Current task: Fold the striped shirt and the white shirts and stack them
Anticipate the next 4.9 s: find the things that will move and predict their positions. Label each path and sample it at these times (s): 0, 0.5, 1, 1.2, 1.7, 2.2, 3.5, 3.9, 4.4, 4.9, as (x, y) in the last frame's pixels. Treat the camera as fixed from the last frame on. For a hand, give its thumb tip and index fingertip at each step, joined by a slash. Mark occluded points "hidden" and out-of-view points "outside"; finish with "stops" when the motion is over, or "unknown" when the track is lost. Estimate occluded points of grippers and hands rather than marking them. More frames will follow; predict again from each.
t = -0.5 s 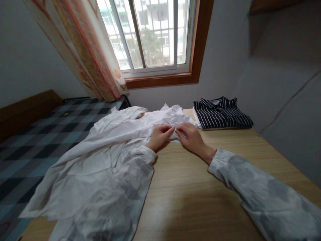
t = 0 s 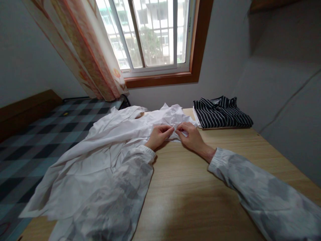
white shirt: (170, 118) (170, 119) (170, 119) (170, 119) (172, 122) (173, 122) (171, 124) (174, 126) (172, 134) (172, 134)
right hand: (176, 131)/(178, 133) (175, 131)/(177, 134) (176, 130)/(177, 132) (177, 129)/(178, 132) (180, 126)/(182, 127) (184, 121)/(185, 123) (190, 117)/(194, 118) (198, 107)/(198, 105) (184, 139)/(182, 135) (188, 123)/(189, 120)

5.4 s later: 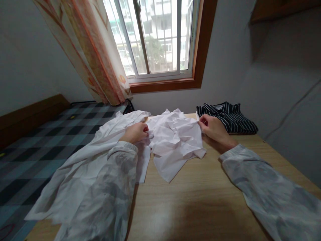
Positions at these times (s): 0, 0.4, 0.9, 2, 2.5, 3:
white shirt: (175, 137) (179, 132) (178, 139) (176, 144) (178, 142) (179, 143)
left hand: (147, 135)/(147, 134) (139, 120)/(140, 119) (160, 127)/(154, 129) (151, 135)/(147, 132) (142, 121)/(141, 122) (151, 121)/(147, 126)
right hand: (198, 121)/(200, 124) (216, 104)/(214, 109) (193, 131)/(196, 126) (190, 136)/(188, 132) (200, 116)/(202, 118) (194, 118)/(199, 126)

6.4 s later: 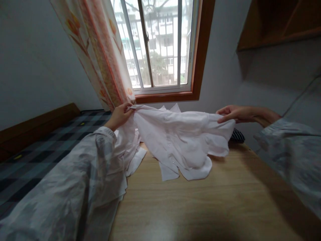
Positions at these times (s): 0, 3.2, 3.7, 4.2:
white shirt: (182, 136) (168, 146) (171, 153) (169, 148)
left hand: (136, 109)/(134, 109) (150, 131)/(142, 135) (167, 131)/(166, 134) (158, 115)/(158, 119)
right hand: (217, 121)/(217, 119) (179, 121)/(179, 126) (177, 135)/(181, 135) (179, 116)/(180, 123)

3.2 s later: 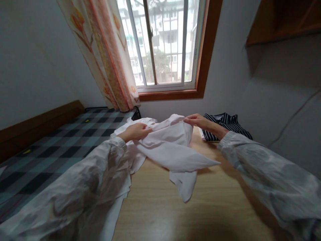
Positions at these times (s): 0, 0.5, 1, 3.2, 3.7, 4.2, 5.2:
white shirt: (172, 145) (174, 153) (173, 147) (198, 155) (192, 154) (195, 155) (191, 156)
left hand: (154, 130)/(146, 134) (171, 131)/(170, 133) (162, 114)/(162, 118) (159, 133)/(153, 133) (147, 120)/(146, 122) (145, 128)/(142, 130) (158, 136)/(155, 131)
right hand: (183, 121)/(183, 126) (181, 135)/(185, 135) (184, 116)/(185, 123) unknown

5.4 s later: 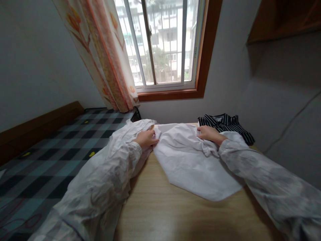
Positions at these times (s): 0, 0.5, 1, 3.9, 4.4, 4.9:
white shirt: (193, 158) (195, 157) (197, 156) (188, 158) (187, 161) (186, 163)
left hand: (159, 141)/(155, 136) (153, 135)/(152, 135) (145, 135)/(143, 135) (152, 176)/(145, 173) (152, 163)/(147, 162) (152, 159)/(146, 157)
right hand: (198, 135)/(198, 133) (207, 116)/(211, 116) (219, 128)/(220, 128) (230, 161)/(245, 166) (239, 132)/(243, 133) (251, 133)/(247, 130)

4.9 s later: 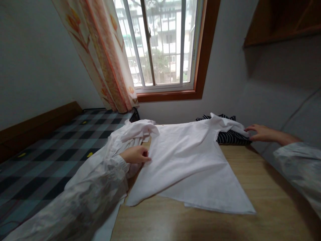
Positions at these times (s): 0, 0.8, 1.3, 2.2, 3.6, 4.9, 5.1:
white shirt: (185, 163) (183, 165) (183, 167) (185, 163) (187, 166) (190, 167) (190, 167)
left hand: (151, 159)/(145, 156) (156, 138)/(152, 137) (161, 134)/(156, 137) (158, 134)/(153, 130) (165, 190)/(166, 180) (168, 181)/(155, 184) (168, 184)/(154, 185)
right hand: (248, 133)/(244, 130) (201, 129)/(208, 132) unknown

